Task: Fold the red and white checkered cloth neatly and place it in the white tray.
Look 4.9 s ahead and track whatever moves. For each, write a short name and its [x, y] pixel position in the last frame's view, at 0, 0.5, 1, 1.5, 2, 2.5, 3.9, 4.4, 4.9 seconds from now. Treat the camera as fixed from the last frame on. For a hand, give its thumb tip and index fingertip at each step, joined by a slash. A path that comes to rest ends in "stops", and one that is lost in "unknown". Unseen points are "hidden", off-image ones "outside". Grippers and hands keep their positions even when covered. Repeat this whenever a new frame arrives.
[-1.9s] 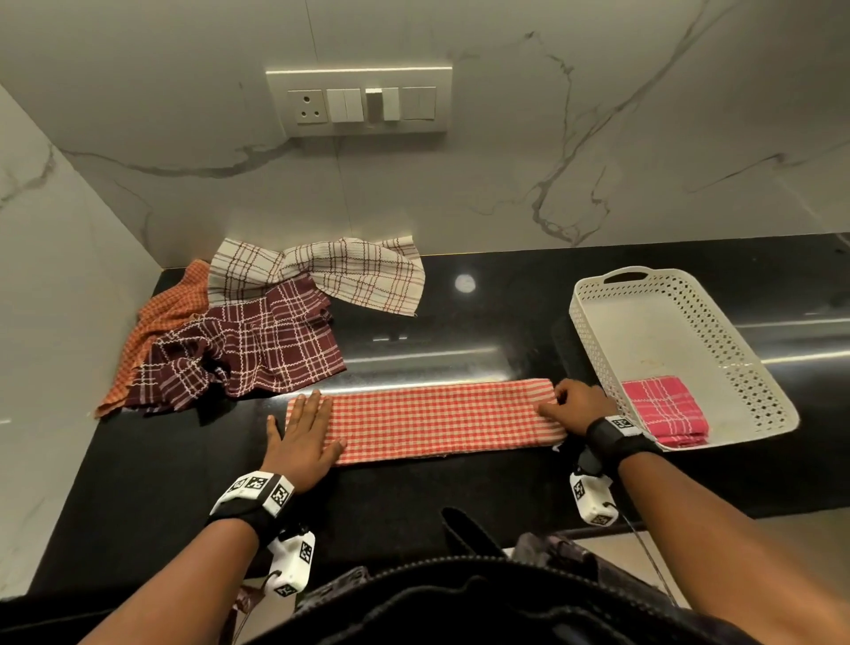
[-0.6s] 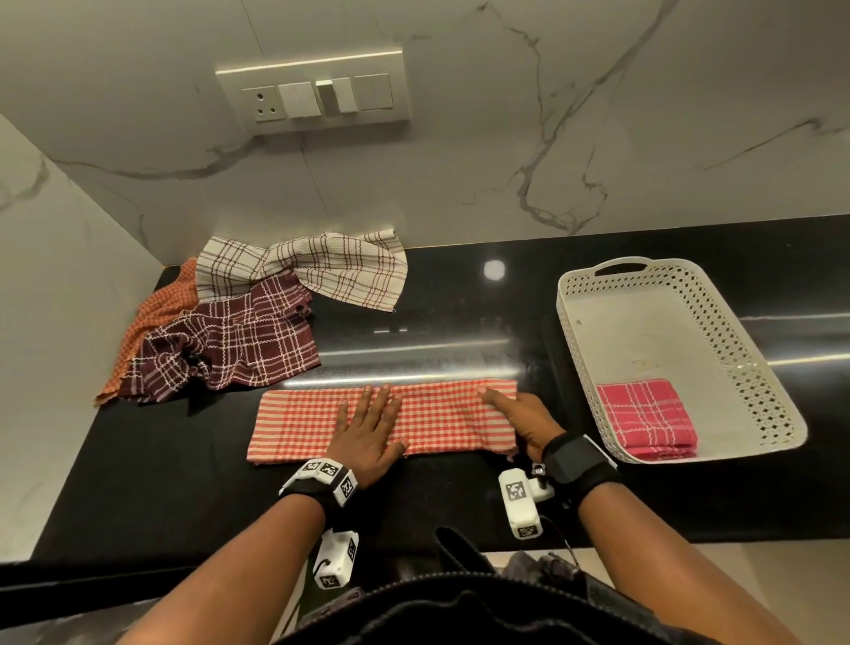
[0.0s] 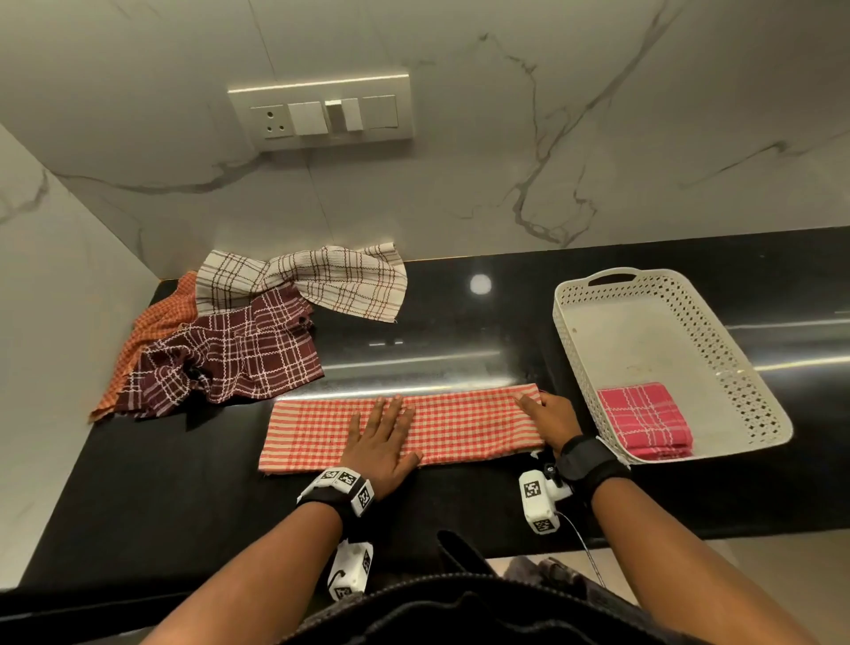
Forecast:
red and white checkered cloth: [414, 427] [407, 423] [358, 409] [281, 431] [317, 434] [384, 436] [406, 443] [402, 439] [356, 447]
left hand: [418, 452]/[409, 407] [415, 449]/[407, 405] [366, 415]/[382, 405] [261, 442]/[267, 419] [288, 442]/[293, 406] [371, 468]/[376, 435] [389, 450]/[388, 410] [393, 455]/[393, 417] [332, 440]/[351, 410]
right hand: [518, 400]/[517, 408] [490, 359]/[482, 364] [346, 364]/[346, 371] [273, 415]/[273, 426] [331, 428]/[328, 429] [406, 459]/[407, 446] [439, 431]/[444, 439] [426, 429]/[429, 431] [349, 426]/[358, 416]

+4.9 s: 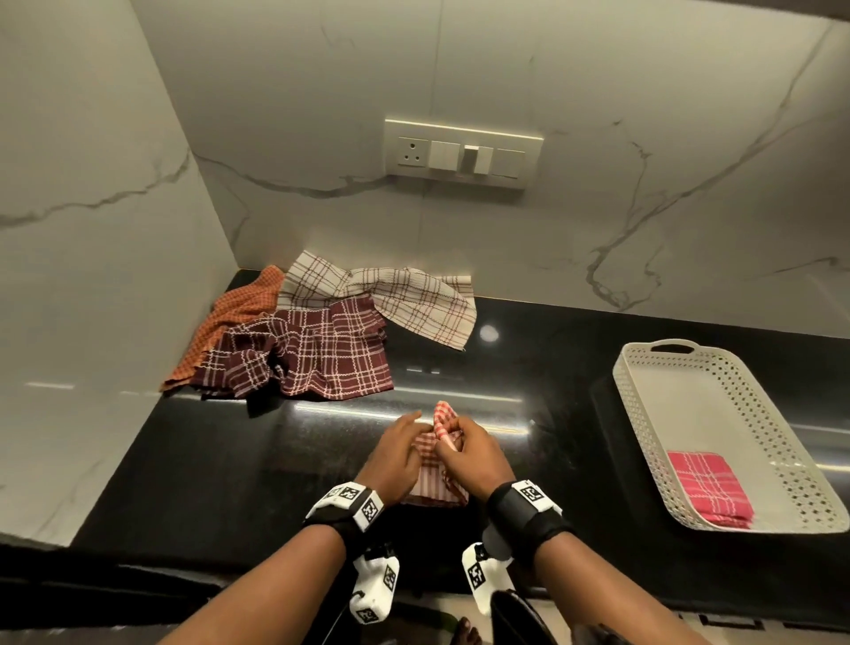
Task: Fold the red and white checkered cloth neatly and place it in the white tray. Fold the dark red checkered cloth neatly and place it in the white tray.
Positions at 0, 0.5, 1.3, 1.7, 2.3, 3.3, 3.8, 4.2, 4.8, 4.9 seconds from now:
red and white checkered cloth: [436, 463] [425, 445] [423, 458] [417, 407] [446, 400] [714, 428] [710, 393] [682, 416] [668, 414] [668, 414]
left hand: [412, 452]/[427, 426] [396, 457]/[400, 430] [414, 482]/[400, 415] [394, 372]/[412, 382] [423, 360]/[434, 368] [691, 396]/[686, 394] [698, 386]/[686, 381] [671, 385]/[654, 369] [566, 396]/[552, 385] [537, 398]/[527, 387]
right hand: [437, 440]/[441, 432] [404, 464]/[412, 447] [432, 478]/[443, 478] [444, 397]/[439, 385] [469, 368]/[470, 364] [734, 432]/[729, 425] [722, 399]/[712, 377] [699, 425]/[678, 408] [690, 375]/[673, 358] [666, 367]/[652, 352]

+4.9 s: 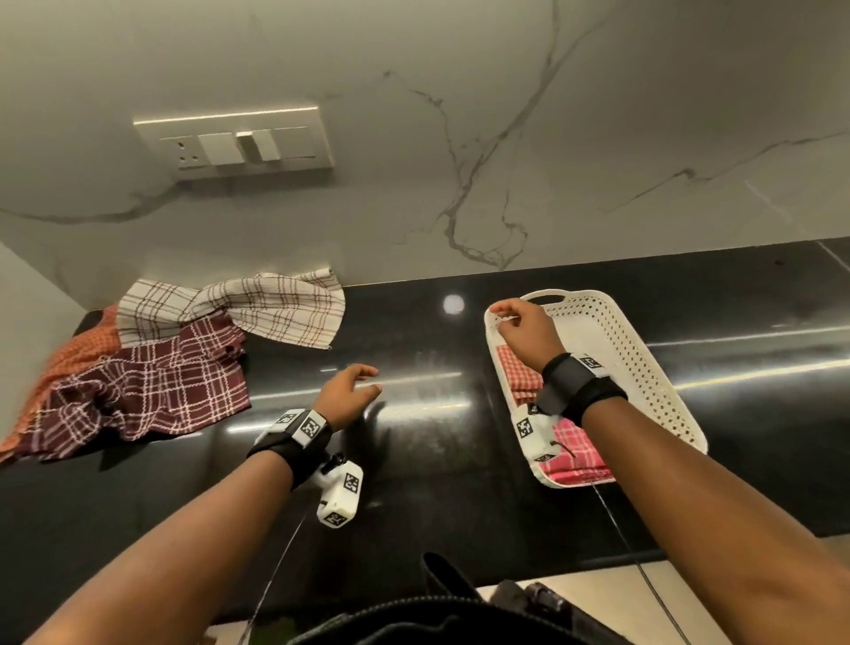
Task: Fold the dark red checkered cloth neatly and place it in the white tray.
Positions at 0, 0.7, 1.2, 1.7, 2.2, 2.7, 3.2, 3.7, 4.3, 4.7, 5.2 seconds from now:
dark red checkered cloth: [146, 388] [146, 388] [119, 388] [146, 345] [208, 322] [252, 290] [190, 188] [250, 372] [280, 412] [272, 416] [272, 416]
left hand: [386, 388]/[381, 376] [116, 454]/[122, 427] [129, 424]/[135, 401] [29, 227]/[35, 239] [66, 208]/[78, 221] [14, 163]/[9, 181] outside [141, 454]/[140, 446] [160, 534]/[183, 523] [264, 488]/[274, 459] [243, 495]/[234, 453]
right hand: [510, 327]/[496, 314] [181, 432]/[194, 415] [158, 416]/[162, 413] [97, 221]/[130, 224] [235, 152]/[256, 162] [386, 111]/[399, 120] [386, 36]/[386, 45] [415, 417]/[417, 423] [444, 477]/[441, 478] [343, 458]/[351, 432] [353, 476]/[373, 433]

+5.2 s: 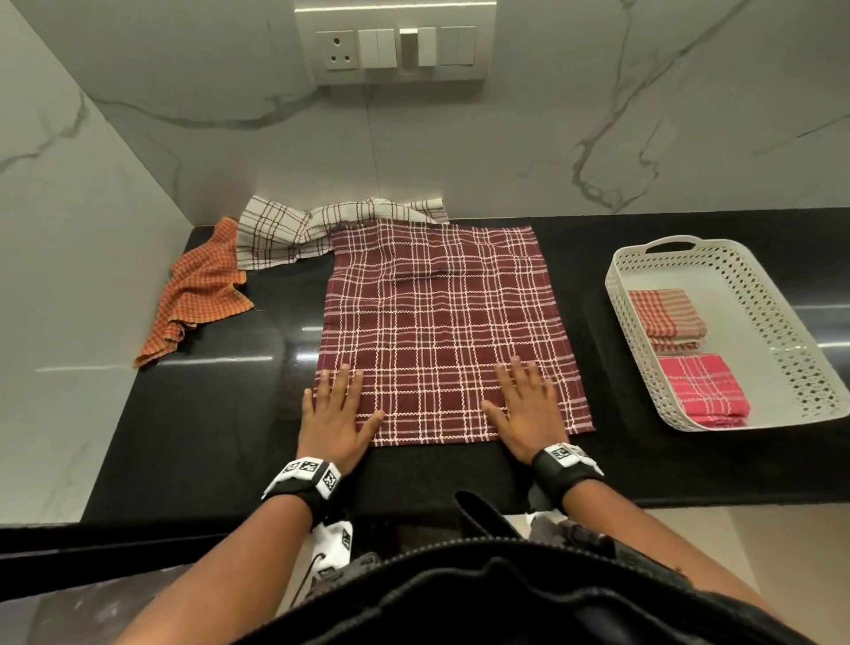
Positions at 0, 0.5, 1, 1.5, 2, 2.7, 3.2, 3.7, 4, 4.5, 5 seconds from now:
dark red checkered cloth: [445, 332] [445, 332] [445, 332] [445, 332] [443, 356] [441, 369] [440, 370] [443, 376] stops
left hand: [380, 412]/[362, 374] [375, 431]/[354, 388] [383, 420]/[357, 378] [406, 388]/[396, 353] [386, 404]/[369, 368] [421, 365]/[412, 329] [382, 366]/[370, 333] [421, 336]/[415, 302] [403, 335]/[390, 302] [397, 315]/[383, 280] [405, 292]/[390, 263]
right hand: [482, 403]/[495, 366] [522, 418]/[539, 379] [535, 391]/[571, 372] [467, 384]/[473, 350] [522, 384]/[537, 351] [453, 364]/[464, 328] [492, 351]/[506, 322] [428, 328]/[440, 295] [449, 328]/[454, 299] [472, 295]/[491, 271] [478, 279]/[489, 255]

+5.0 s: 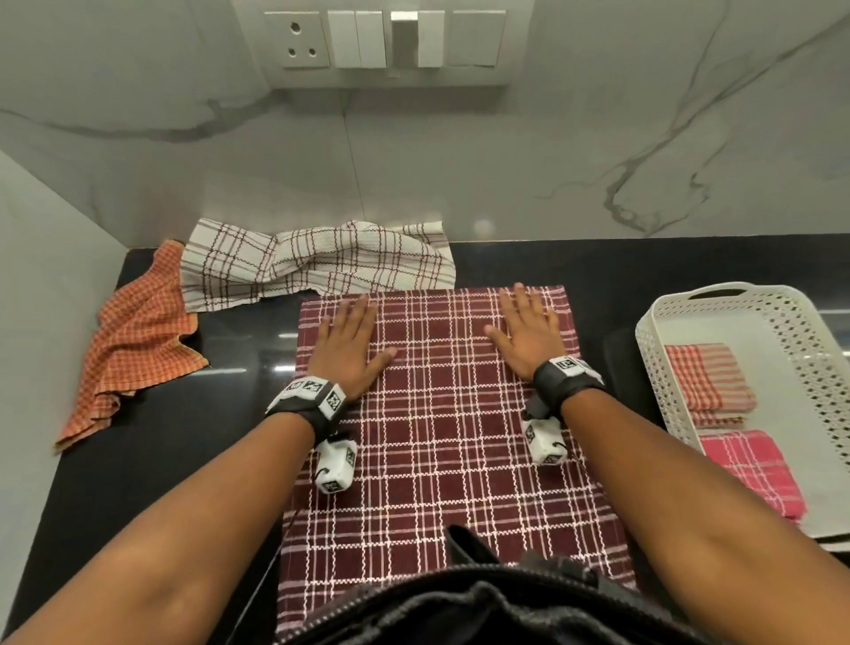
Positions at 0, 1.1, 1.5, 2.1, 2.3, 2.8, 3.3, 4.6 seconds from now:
dark red checkered cloth: [444, 439] [444, 439] [449, 436] [450, 489] [447, 494] [435, 418] [441, 441] [445, 474]
left hand: [396, 349]/[377, 307] [353, 319]/[354, 287] [310, 320]/[314, 320] [289, 512]/[307, 486] [300, 510]/[309, 492] [296, 415]/[307, 401] [288, 518]/[282, 490] [363, 533]/[340, 465]
right hand: [484, 329]/[497, 294] [530, 307]/[537, 281] [566, 305]/[563, 305] [610, 478]/[590, 478] [587, 485]/[579, 484] [564, 391]/[552, 389] [604, 476]/[595, 461] [515, 498]/[528, 445]

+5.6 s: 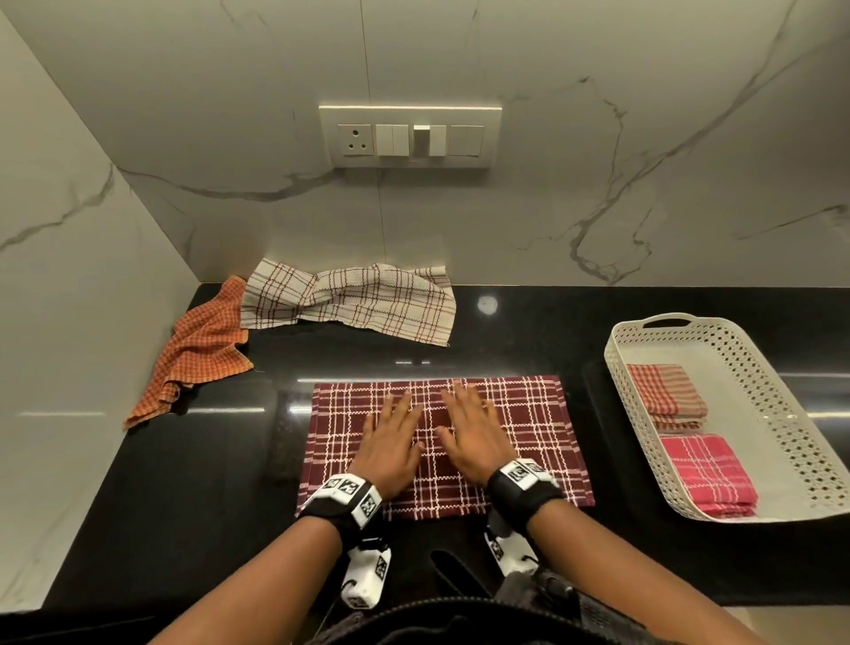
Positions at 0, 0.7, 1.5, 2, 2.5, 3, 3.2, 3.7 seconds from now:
dark red checkered cloth: [438, 446] [438, 446] [438, 446] [440, 443] [442, 437] [443, 461] stops
left hand: [420, 444]/[418, 401] [400, 417]/[378, 379] [347, 398]/[348, 371] [324, 387]/[320, 386] [320, 384]/[313, 384] [308, 466]/[299, 452] [307, 475]/[300, 463] [345, 447]/[344, 422]
right hand: [442, 428]/[450, 389] [503, 399]/[524, 370] [543, 395]/[542, 371] [553, 384]/[554, 392] [568, 377]/[564, 387] [582, 475]/[587, 462] [580, 484]/[586, 468] [538, 452]/[543, 433]

